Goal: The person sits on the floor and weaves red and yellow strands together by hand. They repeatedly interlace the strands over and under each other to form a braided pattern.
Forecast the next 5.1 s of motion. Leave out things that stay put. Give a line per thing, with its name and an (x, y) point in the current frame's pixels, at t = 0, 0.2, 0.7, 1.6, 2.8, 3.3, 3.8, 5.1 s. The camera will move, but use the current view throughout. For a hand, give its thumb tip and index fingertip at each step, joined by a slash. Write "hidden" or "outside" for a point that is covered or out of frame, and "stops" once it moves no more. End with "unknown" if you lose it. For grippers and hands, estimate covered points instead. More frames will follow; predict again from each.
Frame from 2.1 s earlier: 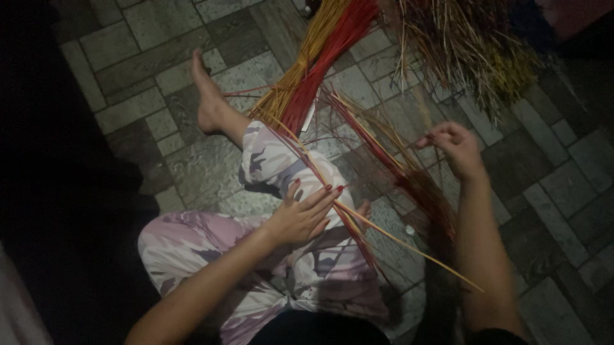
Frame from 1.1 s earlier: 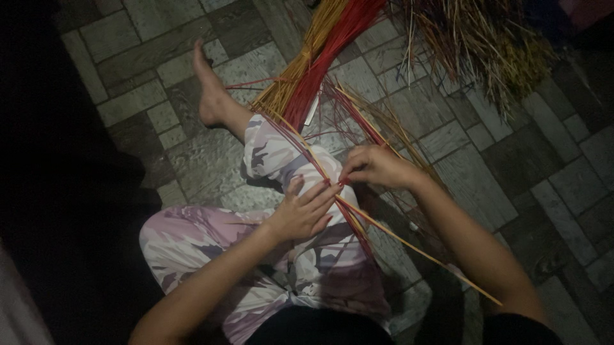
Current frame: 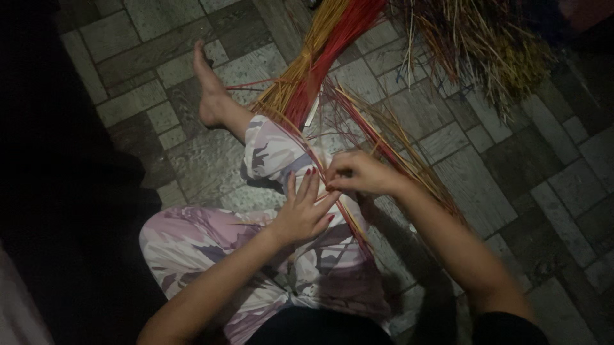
left hand: (331, 216)/(337, 190) (332, 216)/(337, 190) (329, 217)/(339, 191) (327, 218)/(334, 194) (336, 228)/(332, 195) (334, 228)/(332, 194) stops
right hand: (330, 189)/(329, 182) (329, 183)/(331, 174) (345, 186)/(348, 182) (332, 188)/(345, 176) (325, 183)/(328, 176) (331, 181)/(331, 178) (330, 179)/(329, 174) (422, 162)/(423, 164)

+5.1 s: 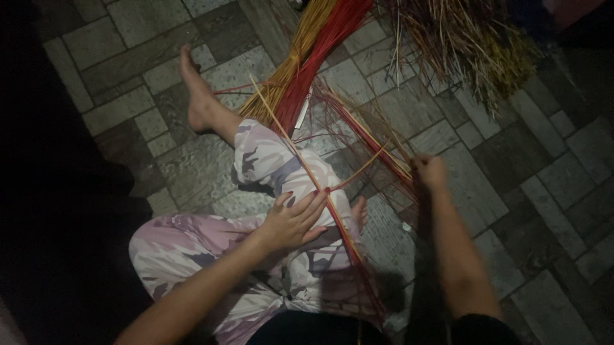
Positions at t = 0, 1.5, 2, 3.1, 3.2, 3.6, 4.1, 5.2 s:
single yellow strand: hidden (366, 120) (330, 181) (333, 186) (331, 181) (331, 186) stops
right hand: (413, 160)/(415, 162) (368, 123)/(367, 121) (332, 180)/(328, 181) (367, 163)/(364, 161) (353, 171)/(349, 168) (343, 182)/(340, 179) (345, 182)/(343, 177) (384, 154)/(387, 154)

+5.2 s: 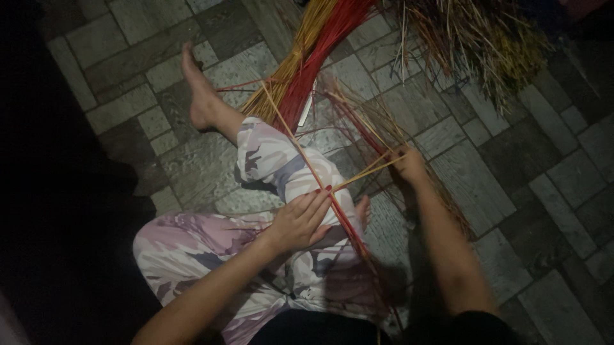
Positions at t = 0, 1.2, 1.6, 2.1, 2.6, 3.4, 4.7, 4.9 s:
single red strand: hidden hidden hidden hidden hidden (379, 151) (326, 180) (319, 179)
right hand: (388, 153)/(392, 153) (418, 152)/(419, 148) (455, 136)/(453, 133) (432, 142)/(431, 139) (427, 132)/(428, 128) (385, 161)/(386, 161) (345, 184)/(339, 175) (345, 184)/(337, 176)

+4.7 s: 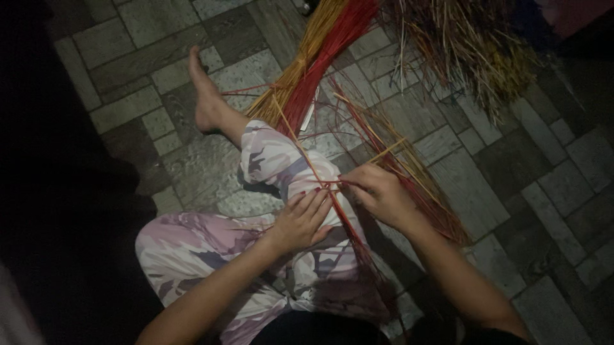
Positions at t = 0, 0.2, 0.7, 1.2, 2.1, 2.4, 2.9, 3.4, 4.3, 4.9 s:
right hand: (350, 185)/(343, 176) (349, 186)/(342, 177) (349, 187)/(343, 184) (348, 187)/(349, 191) (364, 168)/(368, 166) (351, 185)/(352, 179) (349, 184)/(352, 178) (357, 181)/(356, 176) (348, 185)/(346, 181) (347, 181)/(350, 177)

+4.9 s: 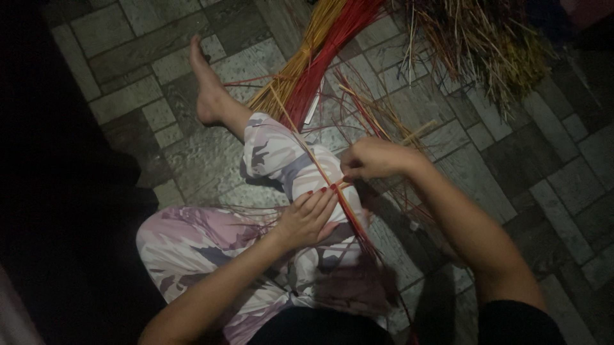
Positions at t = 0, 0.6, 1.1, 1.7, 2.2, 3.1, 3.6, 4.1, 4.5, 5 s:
right hand: (349, 178)/(351, 174) (341, 204)/(334, 191) (332, 176)/(334, 170) (346, 183)/(348, 179) (351, 207)/(355, 212) (350, 174)/(351, 176) (351, 177)/(358, 182) (344, 181)/(341, 175) (340, 177)/(338, 172) (348, 188)/(346, 182)

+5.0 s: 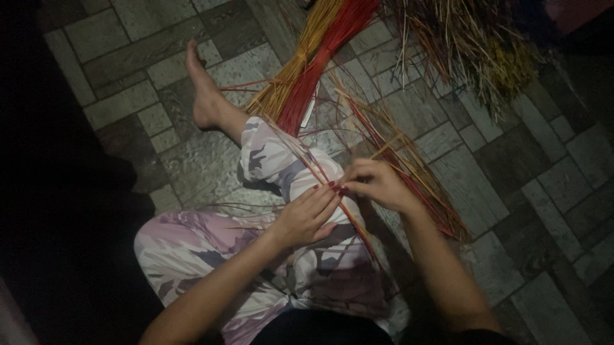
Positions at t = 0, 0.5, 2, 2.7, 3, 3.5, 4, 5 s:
left hand: (334, 225)/(339, 195) (333, 226)/(339, 196) (334, 223)/(326, 212) (332, 225)/(336, 199) stops
right hand: (346, 188)/(344, 183) (355, 179)/(355, 172) (336, 217)/(333, 202) (345, 211)/(339, 205) (333, 182)/(329, 177) (341, 180)/(336, 171) (345, 184)/(344, 179) (344, 181)/(352, 171)

